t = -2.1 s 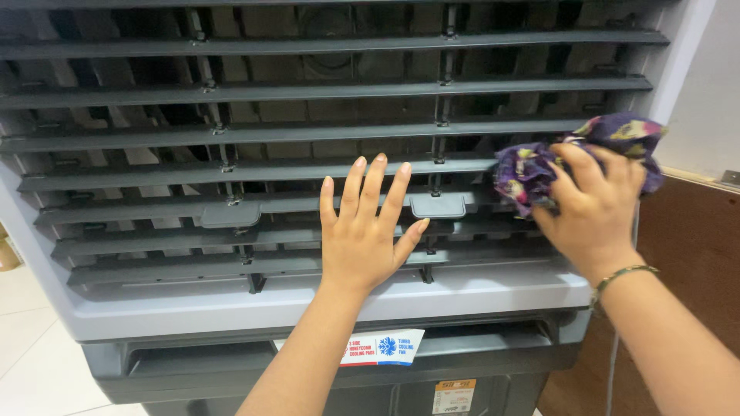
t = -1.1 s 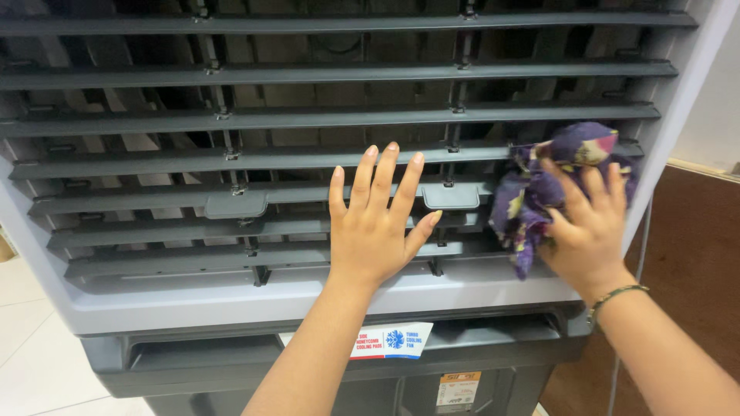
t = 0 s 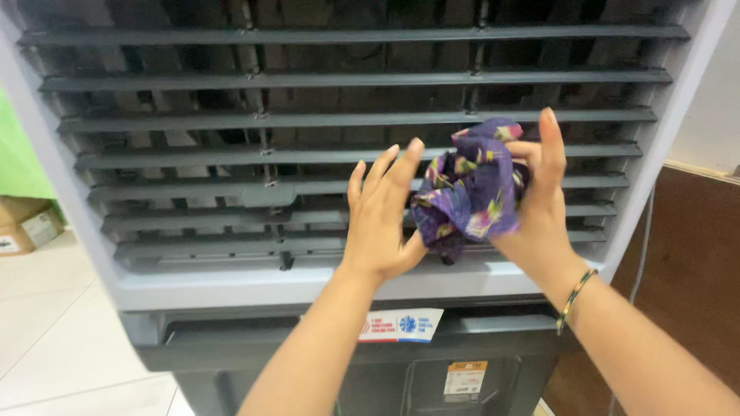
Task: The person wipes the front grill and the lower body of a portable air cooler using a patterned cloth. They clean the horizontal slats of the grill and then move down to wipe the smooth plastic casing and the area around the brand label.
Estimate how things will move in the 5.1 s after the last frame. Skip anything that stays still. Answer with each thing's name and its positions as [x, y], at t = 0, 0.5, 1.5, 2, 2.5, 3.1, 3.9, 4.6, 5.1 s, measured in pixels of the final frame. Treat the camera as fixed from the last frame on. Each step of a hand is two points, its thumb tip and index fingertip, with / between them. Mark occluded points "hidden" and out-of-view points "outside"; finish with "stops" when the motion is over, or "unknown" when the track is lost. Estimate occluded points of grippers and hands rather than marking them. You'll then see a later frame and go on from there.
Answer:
purple patterned cloth: [469, 188] [444, 179] [417, 201] [296, 200] [333, 202] [241, 206] [164, 216] [168, 224] [155, 223]
left hand: [436, 226]/[415, 146] [478, 207]/[525, 192] [440, 211]/[460, 175] [324, 206]/[347, 172] [365, 201]/[386, 173] [250, 202]/[259, 171] [175, 227]/[184, 196] [184, 225]/[189, 190] [172, 226]/[184, 192]
right hand: [457, 201]/[549, 119] [452, 220]/[512, 101] [480, 204]/[478, 190] [472, 197]/[475, 182] [476, 197]/[477, 179] stops

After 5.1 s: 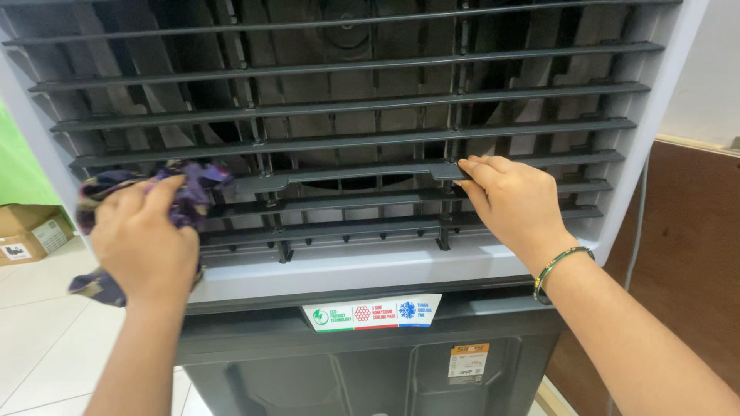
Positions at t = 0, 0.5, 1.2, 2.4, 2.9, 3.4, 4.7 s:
purple patterned cloth: [150, 220] [210, 218] [200, 218] [318, 221] [403, 215] [312, 222] [543, 208]
dark grey linked louver slats: [353, 113] [354, 113] [354, 113] [351, 117] [349, 115] [353, 118] [358, 138]
left hand: [168, 222]/[176, 188] [236, 225]/[204, 176] [222, 245]/[161, 217] [339, 232]/[336, 197] [420, 237]/[430, 200] [338, 240]/[326, 199] [580, 235]/[587, 222]
right hand: [465, 180]/[464, 161] [465, 180]/[465, 162] [464, 180]/[463, 162] [459, 178]/[464, 163] [461, 180]/[464, 163] [461, 185]/[464, 165] [587, 225]/[600, 193]

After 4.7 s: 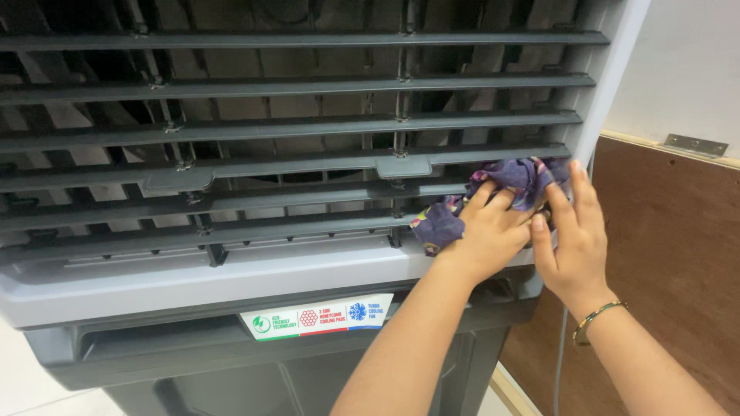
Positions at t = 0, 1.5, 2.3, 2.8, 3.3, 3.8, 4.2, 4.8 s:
purple patterned cloth: [495, 199] [238, 256] [125, 259] [59, 270] [125, 269] [16, 264] [172, 282] [371, 251]
left hand: [531, 226]/[537, 213] [284, 269]/[262, 234] [187, 275]/[174, 240] [126, 278]/[114, 250] [200, 275]/[177, 234] [94, 276]/[36, 256] [210, 287]/[190, 259] [414, 286]/[403, 235]
right hand: [538, 217]/[550, 183] [420, 232]/[418, 215] [426, 218]/[428, 207] [425, 219]/[428, 207] [427, 218]/[429, 209] [425, 219]/[426, 209] [424, 219]/[426, 209] [436, 220]/[431, 208]

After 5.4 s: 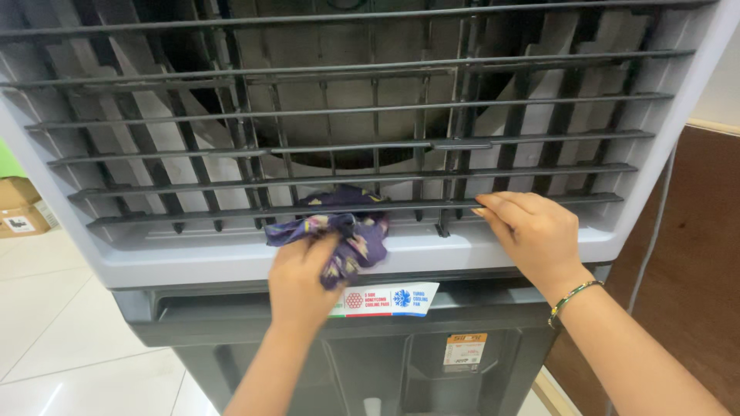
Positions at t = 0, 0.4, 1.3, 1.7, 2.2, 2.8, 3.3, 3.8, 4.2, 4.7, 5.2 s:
purple patterned cloth: [333, 233] [467, 251] [523, 241] [609, 230] [640, 142] [662, 171] [547, 218] [493, 220] [443, 236] [486, 224] [523, 220]
left hand: [348, 279]/[342, 238] [464, 306]/[469, 271] [495, 305]/[505, 279] [455, 279]/[465, 258] [457, 265]/[472, 241] [458, 263]/[473, 241] [469, 298]/[487, 252] [481, 243]/[506, 210] [417, 274]/[427, 239] [511, 250]/[503, 244] [548, 261]/[553, 253]
right hand: [480, 211]/[482, 199] [495, 223]/[491, 198] [487, 305]/[505, 243] [605, 230]/[629, 221] [610, 141]/[715, 96] [680, 163]/outside [526, 236]/[552, 193] [541, 209]/[511, 192] [560, 215]/[568, 199] [615, 221]/[596, 176] [601, 210]/[596, 178]

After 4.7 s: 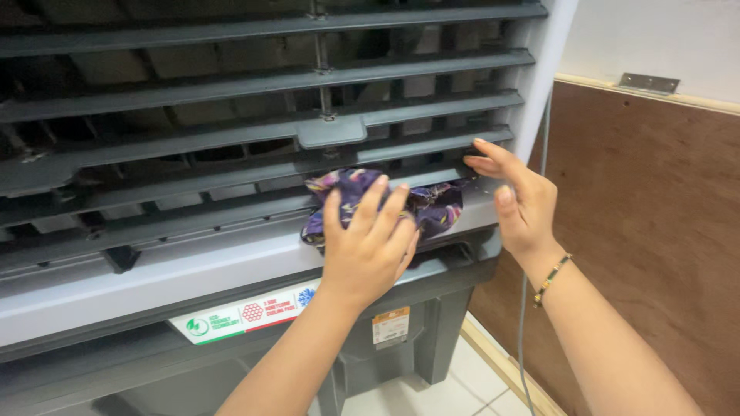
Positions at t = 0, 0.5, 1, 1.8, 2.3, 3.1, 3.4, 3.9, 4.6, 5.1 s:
purple patterned cloth: [384, 208] [420, 197] [365, 211] [287, 230] [226, 247] [99, 275] [251, 253] [95, 301] outside [41, 327]
left hand: [413, 231]/[403, 226] [449, 237]/[452, 228] [426, 233]/[441, 207] [299, 266]/[311, 238] [269, 273]/[259, 258] [158, 294]/[137, 261] [285, 287]/[268, 242] [145, 321]/[120, 311] [22, 356]/outside [110, 332]/[70, 318]
right hand: [500, 189]/[482, 142] [488, 177]/[482, 143] [481, 168]/[482, 144] [486, 168]/[481, 148] [482, 169]/[483, 145] [467, 179]/[464, 161] [359, 231]/[361, 188] [339, 233]/[338, 183] stops

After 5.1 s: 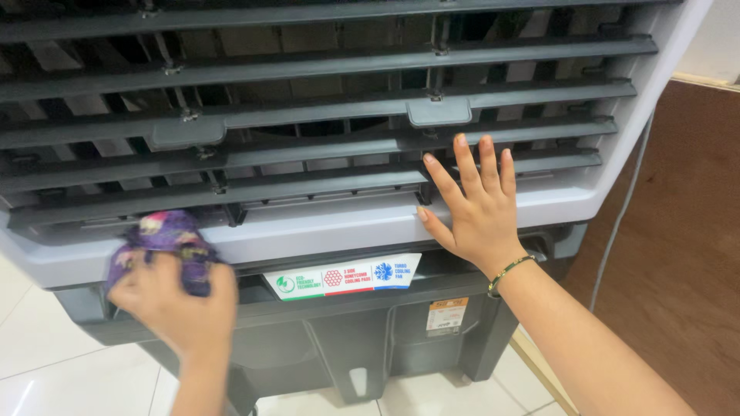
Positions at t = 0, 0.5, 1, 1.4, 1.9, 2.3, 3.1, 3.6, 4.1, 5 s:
purple patterned cloth: [165, 254] [39, 268] [239, 245] [147, 258] [378, 230] [486, 215] [533, 206] [604, 185] [536, 225] [530, 218]
left hand: [214, 269]/[186, 251] [83, 267]/[32, 263] [282, 273]/[266, 241] [204, 266]/[171, 256] [415, 266]/[411, 225] [502, 256]/[528, 214] [518, 236]/[510, 191] [486, 219]/[482, 208] [487, 221]/[478, 213] [506, 248]/[496, 192]
right hand: [421, 207]/[428, 159] [422, 208]/[429, 160] [423, 208]/[431, 161] [421, 208]/[428, 160] [443, 255]/[450, 173] [503, 286]/[561, 206] [504, 226]/[508, 204] [579, 216]/[621, 185] [466, 234]/[514, 204] [465, 235]/[506, 194]

